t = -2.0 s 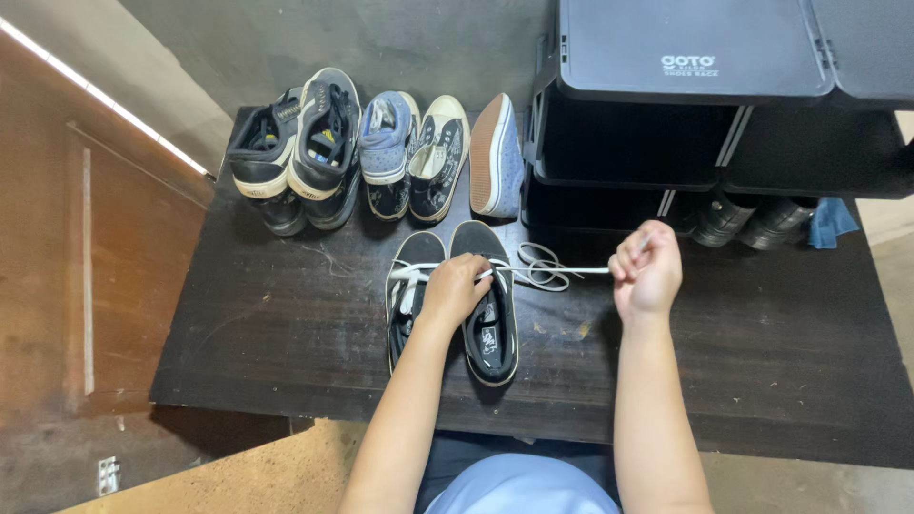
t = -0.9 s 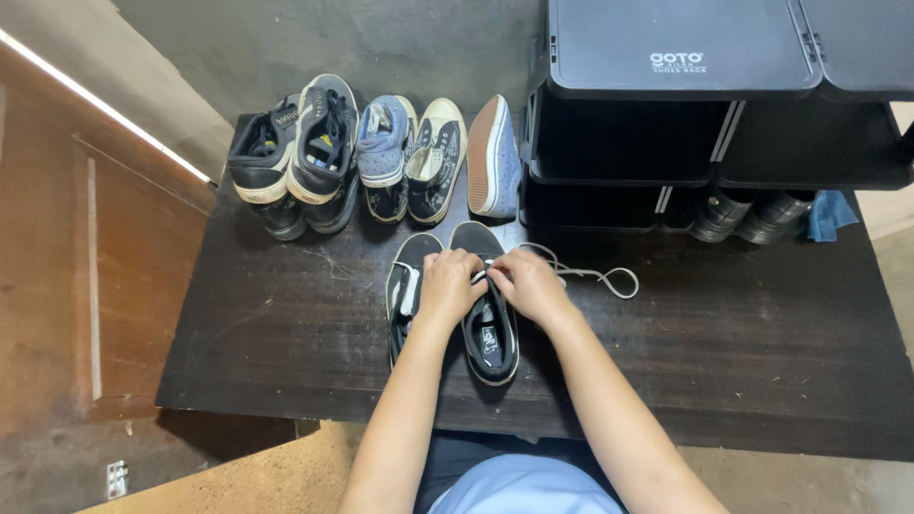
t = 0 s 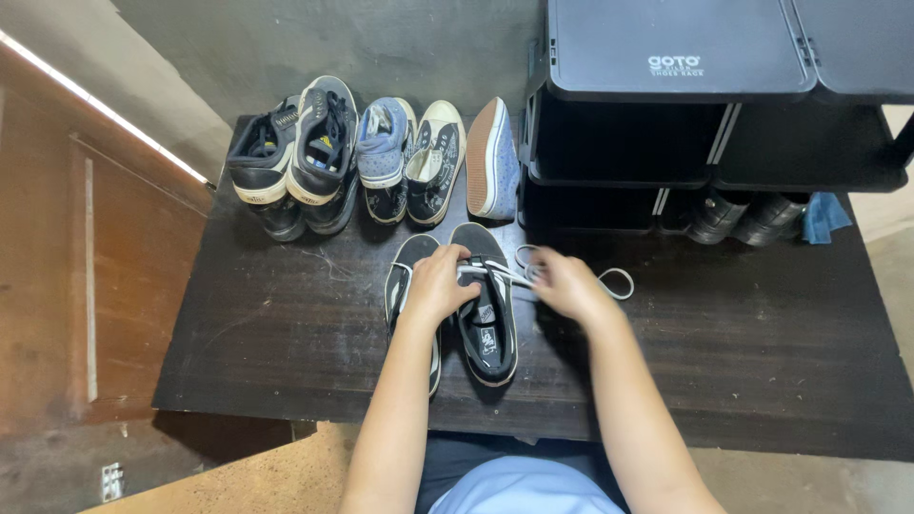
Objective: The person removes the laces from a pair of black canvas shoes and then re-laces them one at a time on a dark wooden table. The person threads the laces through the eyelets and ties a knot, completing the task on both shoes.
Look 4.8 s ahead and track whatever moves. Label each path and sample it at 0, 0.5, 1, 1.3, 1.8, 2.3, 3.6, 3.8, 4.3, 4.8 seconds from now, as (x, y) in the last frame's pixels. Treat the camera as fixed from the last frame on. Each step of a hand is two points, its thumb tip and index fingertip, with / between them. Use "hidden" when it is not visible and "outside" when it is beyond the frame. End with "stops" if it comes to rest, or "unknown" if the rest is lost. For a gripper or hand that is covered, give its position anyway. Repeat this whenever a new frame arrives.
black canvas shoe: (486, 307) (488, 308) (483, 309) (483, 311) (482, 309) (486, 308) (491, 307) (505, 311) (520, 302) (520, 302)
white shoelace: (517, 277) (545, 265) (541, 265) (540, 265) (553, 266) (557, 266) (546, 266) (540, 270) (548, 266) (551, 271)
left hand: (476, 288)/(464, 254) (479, 288)/(465, 249) (477, 289)/(466, 254) (479, 281)/(468, 255) (481, 282)/(469, 258) (483, 282)/(471, 259) (473, 282)/(470, 273) (486, 281)/(485, 267) (527, 257)/(528, 251) (535, 268)/(534, 258)
right hand: (540, 285)/(536, 266) (500, 274)/(504, 270) (511, 277)/(511, 291) (506, 265)/(511, 264) (493, 269)/(495, 259) (496, 270)/(500, 264) (513, 270)/(517, 268) (525, 265)/(532, 273) (555, 267)/(556, 271) (567, 273)/(566, 270)

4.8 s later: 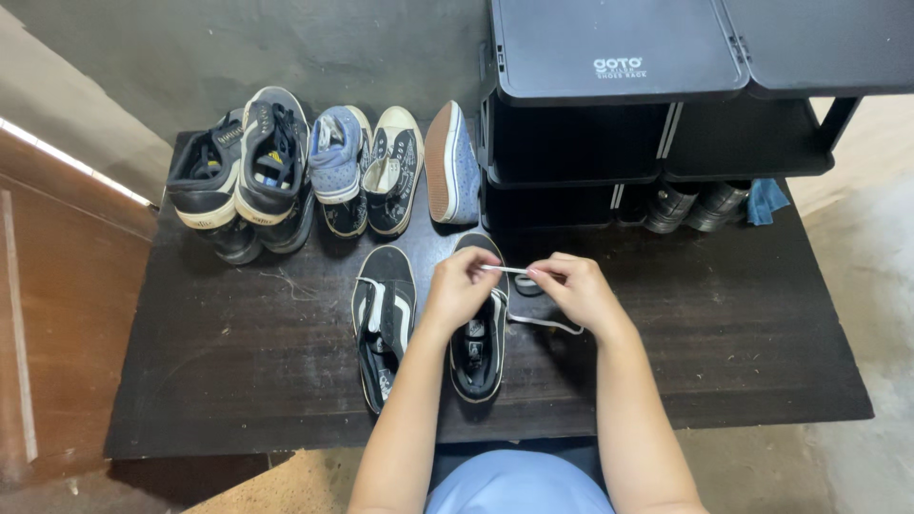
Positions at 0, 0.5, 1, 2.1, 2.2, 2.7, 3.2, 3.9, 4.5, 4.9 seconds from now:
white shoelace: (514, 271) (528, 264) (522, 267) (562, 255) (558, 278) (561, 286) (561, 291) (557, 292) (487, 275) (477, 275)
left hand: (498, 270)/(496, 260) (522, 266)/(520, 252) (522, 272)/(521, 253) (458, 241)/(459, 222) (490, 263)/(489, 210) (471, 292)/(461, 247) (458, 274)/(453, 258) (451, 271)/(451, 258) (439, 268)/(444, 246) (392, 242)/(390, 226)
right hand: (530, 272)/(529, 269) (531, 269)/(529, 262) (531, 268)/(530, 263) (691, 225)/(678, 238) (638, 233)/(634, 230) (482, 270)/(482, 259) (476, 279)/(476, 270) (469, 280)/(471, 272) (481, 295)/(489, 251) (490, 292)/(500, 251)

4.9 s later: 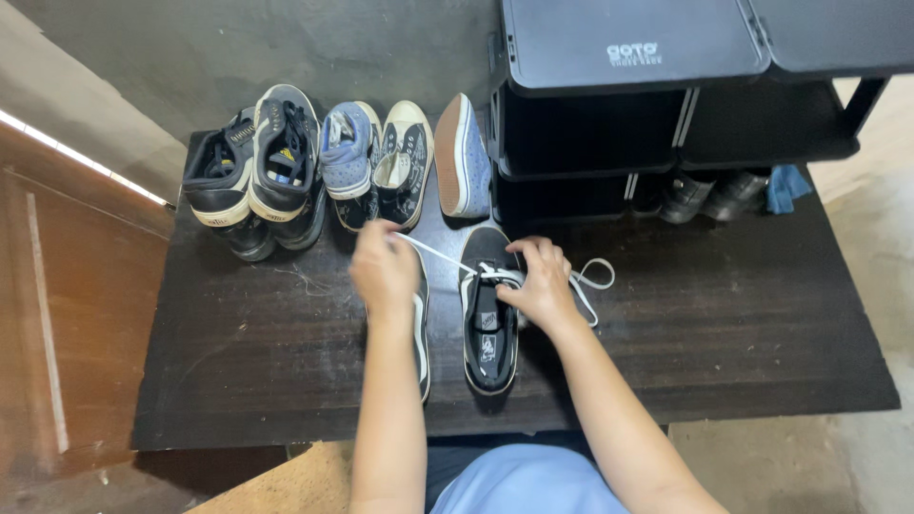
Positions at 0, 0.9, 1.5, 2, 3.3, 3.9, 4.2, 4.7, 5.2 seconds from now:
white shoelace: (488, 274) (482, 271) (472, 274) (487, 272) (491, 261) (496, 262) (497, 262) (496, 248) (507, 248)
left hand: (402, 240)/(401, 225) (422, 271)/(414, 252) (393, 280)/(384, 281) (476, 272)/(471, 269) (483, 276)/(466, 275) (483, 262)/(462, 273) (472, 249)/(464, 254) (453, 256)/(446, 256) (446, 268)/(440, 268)
right hand: (501, 290)/(511, 249) (502, 289)/(514, 254) (503, 290)/(515, 258) (503, 282)/(503, 278) (510, 277)/(521, 274) (521, 261)/(531, 255) (532, 246)/(544, 222) (525, 237)/(534, 215) (560, 226)/(559, 217)

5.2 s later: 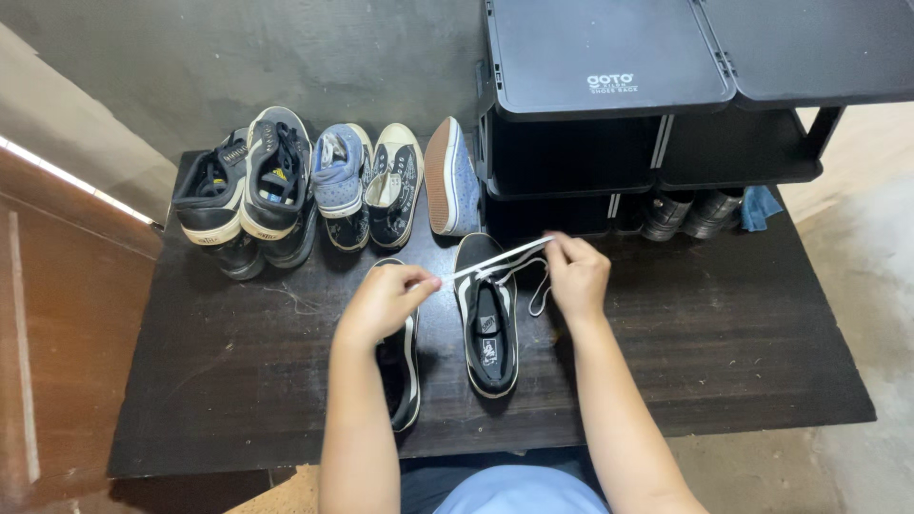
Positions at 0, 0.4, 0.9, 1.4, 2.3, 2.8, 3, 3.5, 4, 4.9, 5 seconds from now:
white shoelace: (498, 261) (488, 263) (507, 263) (500, 266) (512, 267) (513, 265) (514, 267) (515, 265) (515, 266) (536, 276) (537, 276)
left hand: (440, 281)/(434, 281) (479, 273)/(472, 275) (433, 259)/(434, 264) (483, 282)/(482, 266) (470, 270)/(472, 262) (481, 277)/(481, 253) (495, 289)/(496, 279) (503, 299)/(503, 293) (505, 296)/(504, 292) (497, 288)/(501, 280) (496, 281)/(500, 272)
right hand: (549, 240)/(547, 232) (493, 279)/(495, 253) (521, 260)/(522, 254) (513, 265)/(515, 259) (493, 301)/(508, 292) (511, 299)/(508, 293) (512, 299)/(509, 294) (510, 300)/(509, 294) (510, 301)/(510, 293) (586, 255)/(577, 255) (599, 249)/(591, 252)

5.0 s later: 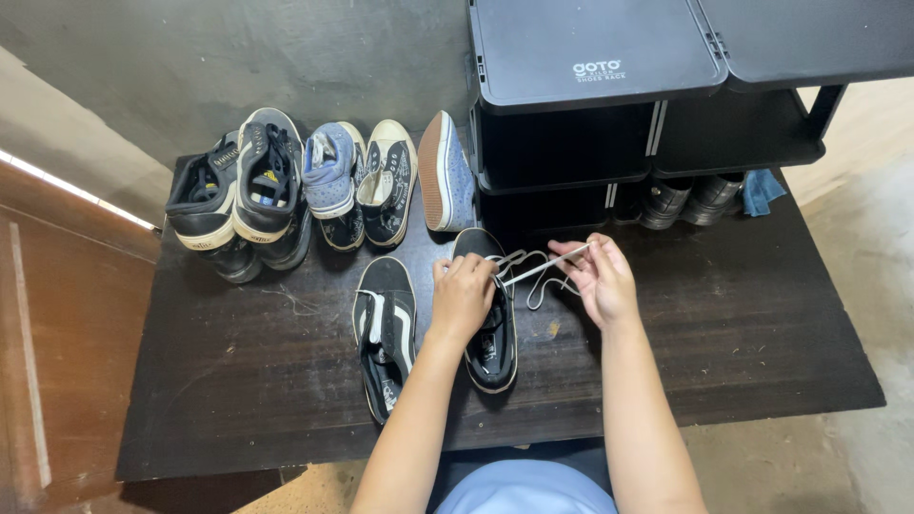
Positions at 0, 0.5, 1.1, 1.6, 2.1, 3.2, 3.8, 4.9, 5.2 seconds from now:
white shoelace: (531, 271) (516, 282) (515, 278) (510, 277) (508, 279) (530, 291) (523, 292) (517, 285) (533, 285)
left hand: (490, 277)/(494, 269) (459, 242)/(455, 231) (470, 248)/(468, 244) (480, 250)/(479, 242) (485, 254)/(481, 249) (484, 281)/(487, 273) (484, 282)/(488, 273) (506, 283)/(498, 266) (515, 275)/(507, 270)
right hand: (594, 241)/(586, 245) (548, 271)/(552, 265) (539, 278)/(540, 277) (511, 290)/(512, 286) (506, 299)/(509, 295) (546, 306)/(548, 297) (520, 300)/(528, 305) (520, 272)/(522, 282) (537, 260)/(532, 270)

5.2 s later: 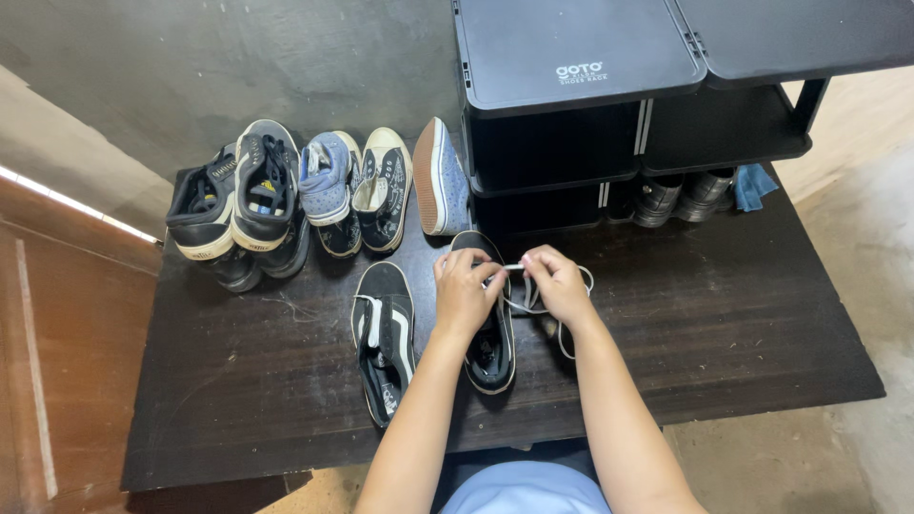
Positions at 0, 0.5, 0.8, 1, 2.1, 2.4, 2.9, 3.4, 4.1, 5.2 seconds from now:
white shoelace: (523, 283) (538, 284) (542, 283) (543, 283) (531, 282) (524, 269) (538, 275) (521, 284) (490, 278) (494, 275)
left hand: (505, 273)/(497, 268) (509, 260)/(504, 251) (527, 262)/(523, 255) (518, 264)/(511, 257) (518, 261)/(515, 257) (468, 250)/(464, 246) (526, 260)/(526, 249) (478, 266)/(450, 230) (468, 302)/(453, 261) (458, 294)/(449, 273)
right hand: (527, 258)/(522, 268) (545, 250)/(541, 262) (541, 252)/(537, 260) (546, 250)/(544, 261) (540, 260)/(541, 272) (568, 247)/(562, 260) (545, 257)/(539, 264) (545, 260)/(546, 277) (491, 271)/(490, 266) (467, 291)/(465, 274)

